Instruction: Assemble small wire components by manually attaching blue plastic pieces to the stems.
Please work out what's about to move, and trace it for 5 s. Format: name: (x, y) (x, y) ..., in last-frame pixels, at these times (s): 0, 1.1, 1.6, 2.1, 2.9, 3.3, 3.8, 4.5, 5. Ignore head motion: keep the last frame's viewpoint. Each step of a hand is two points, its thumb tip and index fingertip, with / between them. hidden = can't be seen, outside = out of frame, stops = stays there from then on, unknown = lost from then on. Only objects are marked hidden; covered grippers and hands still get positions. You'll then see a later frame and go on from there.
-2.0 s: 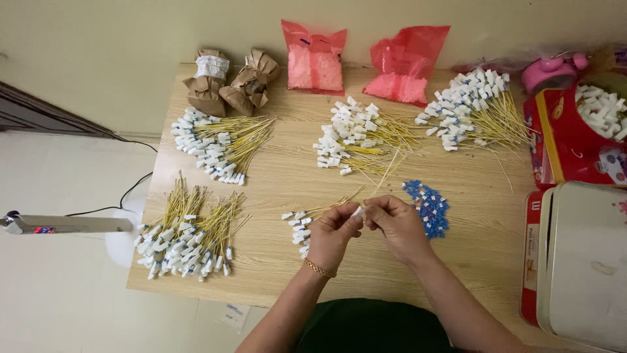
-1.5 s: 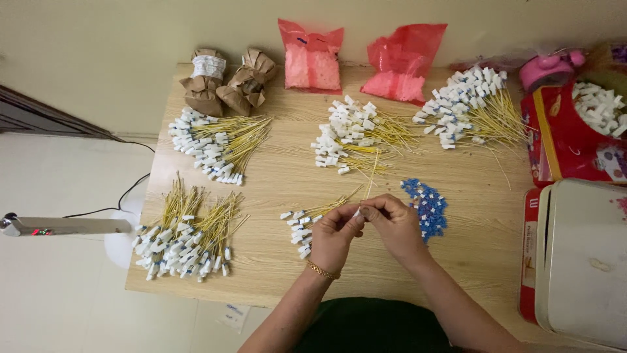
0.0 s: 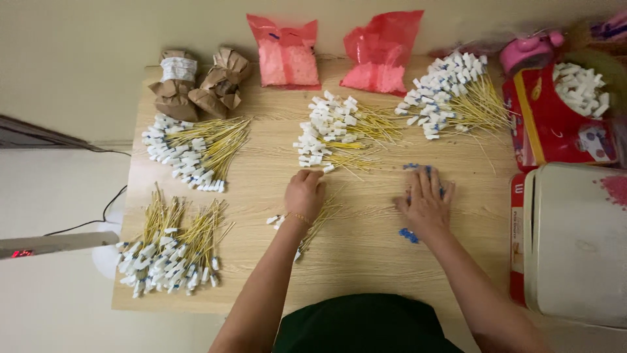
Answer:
yellow wire with white connector: hidden (341, 172) (356, 175) (357, 176) (361, 180) (357, 181) (355, 181) (307, 200) hidden
left hand: (323, 185)/(322, 174) (343, 203)/(335, 193) (345, 208)/(339, 198) (341, 208)/(337, 196) (349, 211)/(342, 200) (347, 211)/(341, 199) (341, 207)/(339, 200) (303, 204)/(300, 200) (303, 197)/(299, 187)
right hand: (399, 198)/(414, 173) (388, 179)/(392, 174) (356, 200)/(353, 195) (355, 204)/(352, 190) (349, 204)/(351, 197) (348, 205)/(348, 198) (349, 203)/(344, 198) (378, 170)/(378, 166) (411, 163)/(421, 166)

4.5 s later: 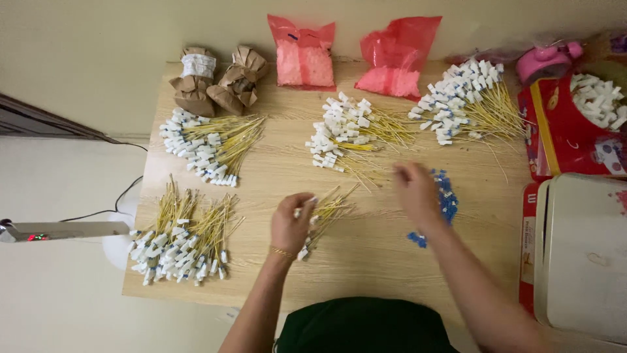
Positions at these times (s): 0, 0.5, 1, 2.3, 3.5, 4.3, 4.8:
yellow wire with white connector: hidden hidden (349, 172) (369, 179) (340, 196) hidden hidden
left hand: (315, 203)/(312, 199) (315, 197)/(312, 186) (334, 176)/(331, 168) (359, 210)/(354, 197) (329, 213)/(326, 201) (337, 184)/(337, 174) (346, 187)/(343, 177)
right hand: (393, 174)/(392, 170) (425, 169)/(435, 173) (406, 205)/(411, 199) (359, 205)/(358, 198) (365, 202)/(362, 194) (432, 174)/(434, 176) (379, 203)/(377, 192)

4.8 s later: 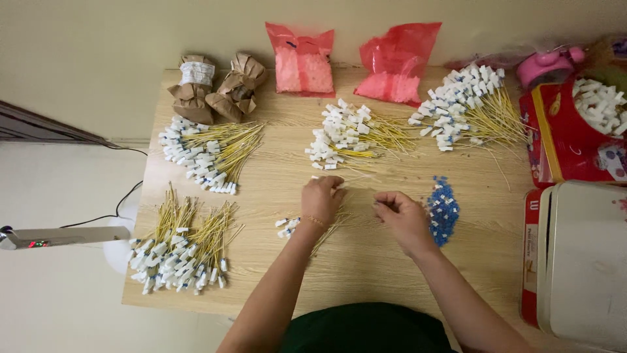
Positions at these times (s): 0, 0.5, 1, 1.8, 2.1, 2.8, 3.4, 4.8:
yellow wire with white connector: (355, 183) (371, 183) (372, 191) hidden hidden hidden hidden hidden
yellow wire with white connector: hidden (336, 183) (336, 183) (336, 183) (335, 180) (355, 194) (329, 213) hidden
left hand: (344, 192)/(341, 183) (360, 215)/(359, 203) (357, 214)/(358, 202) (304, 203)/(304, 192) (320, 185)/(321, 177) (355, 218)/(352, 207) (311, 221)/(310, 216) (354, 207)/(349, 198)
right hand: (377, 209)/(375, 198) (360, 207)/(359, 199) (362, 213)/(356, 200) (432, 179)/(439, 178) (417, 188)/(424, 188) (356, 212)/(353, 207) (391, 210)/(388, 196) (362, 201)/(363, 195)

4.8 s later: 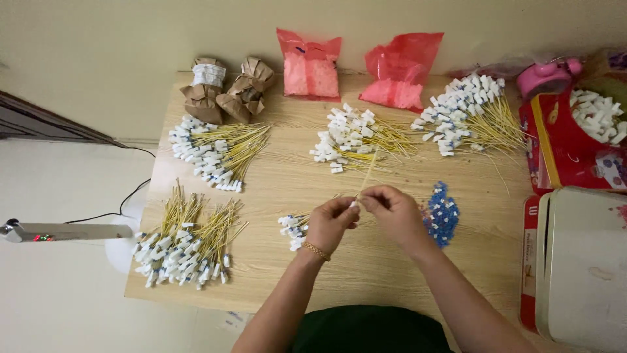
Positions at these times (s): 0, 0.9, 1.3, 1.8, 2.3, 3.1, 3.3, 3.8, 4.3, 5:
yellow wire with white connector: (365, 179) (375, 176) (368, 183) (369, 183) (320, 206) hidden hidden hidden hidden hidden
yellow wire with white connector: hidden hidden hidden hidden hidden (355, 174) (359, 174) (362, 178) (373, 185) (312, 204)
left hand: (357, 209)/(352, 201) (357, 215)/(354, 202) (361, 216)/(354, 203) (360, 211)/(357, 200) (306, 218)/(305, 207) (338, 181)/(335, 172) (340, 183)/(337, 180) (346, 212)/(341, 203) (363, 219)/(356, 204) (297, 218)/(295, 212)
right hand: (365, 202)/(366, 197) (361, 203)/(360, 203) (364, 202)/(360, 202) (364, 205)/(359, 199) (388, 201)/(386, 191) (424, 194)/(429, 194) (396, 202)/(396, 193) (359, 204)/(359, 198) (363, 210)/(360, 205) (431, 189)/(432, 182)

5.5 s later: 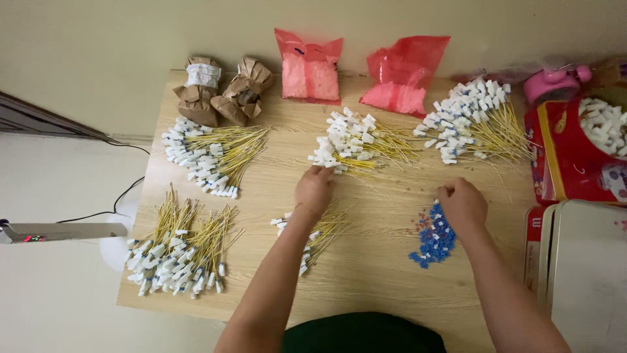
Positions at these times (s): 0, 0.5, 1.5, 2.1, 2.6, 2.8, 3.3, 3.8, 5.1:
yellow wire with white connector: (353, 172) (354, 188) (368, 185) (361, 191) (310, 205) hidden hidden hidden hidden
yellow wire with white connector: hidden hidden hidden hidden hidden hidden (358, 166) (361, 190) (306, 203)
left hand: (334, 184)/(333, 172) (343, 200)/(339, 189) (358, 226)/(353, 210) (343, 220)/(343, 209) (291, 209)/(290, 202) (323, 186)/(323, 176) (344, 177)/(339, 173) (358, 212)/(362, 202) (285, 210)/(285, 207)
right hand: (442, 190)/(447, 195) (383, 206)/(384, 197) (358, 222)/(358, 213) (359, 222)/(347, 212) (447, 189)/(446, 204) (447, 191)/(451, 196) (410, 194)/(411, 187) (366, 203)/(361, 201) (445, 192)/(446, 188)

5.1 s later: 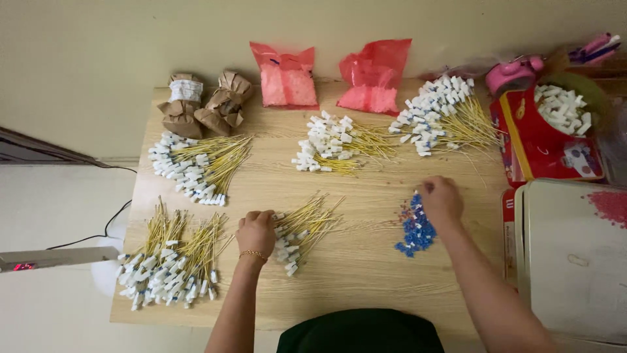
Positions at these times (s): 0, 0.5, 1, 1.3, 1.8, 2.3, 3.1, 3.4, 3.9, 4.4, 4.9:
yellow wire with white connector: (292, 209) (276, 206) stops
yellow wire with white connector: hidden hidden (347, 179) (351, 177) (358, 172) (363, 178) (359, 176) (359, 177) (356, 181) (359, 180) (356, 188)
left hand: (273, 218)/(274, 216) (330, 175)/(329, 172) (328, 191)/(329, 180) (324, 192)/(324, 185) (342, 183)/(339, 176) (344, 208)/(341, 202) (340, 210)/(344, 201) (341, 211)/(345, 201) (342, 215)/(344, 204) (342, 216)/(344, 204) (337, 214)/(341, 202)
right hand: (425, 188)/(425, 185) (422, 187)/(424, 191) (389, 204)/(387, 197) (377, 208)/(378, 202) (370, 212)/(369, 206) (356, 197)/(350, 194) (349, 209)/(345, 198) (350, 208)/(347, 198) (352, 211)/(359, 208) (350, 206)/(352, 201) (341, 215)/(336, 204)

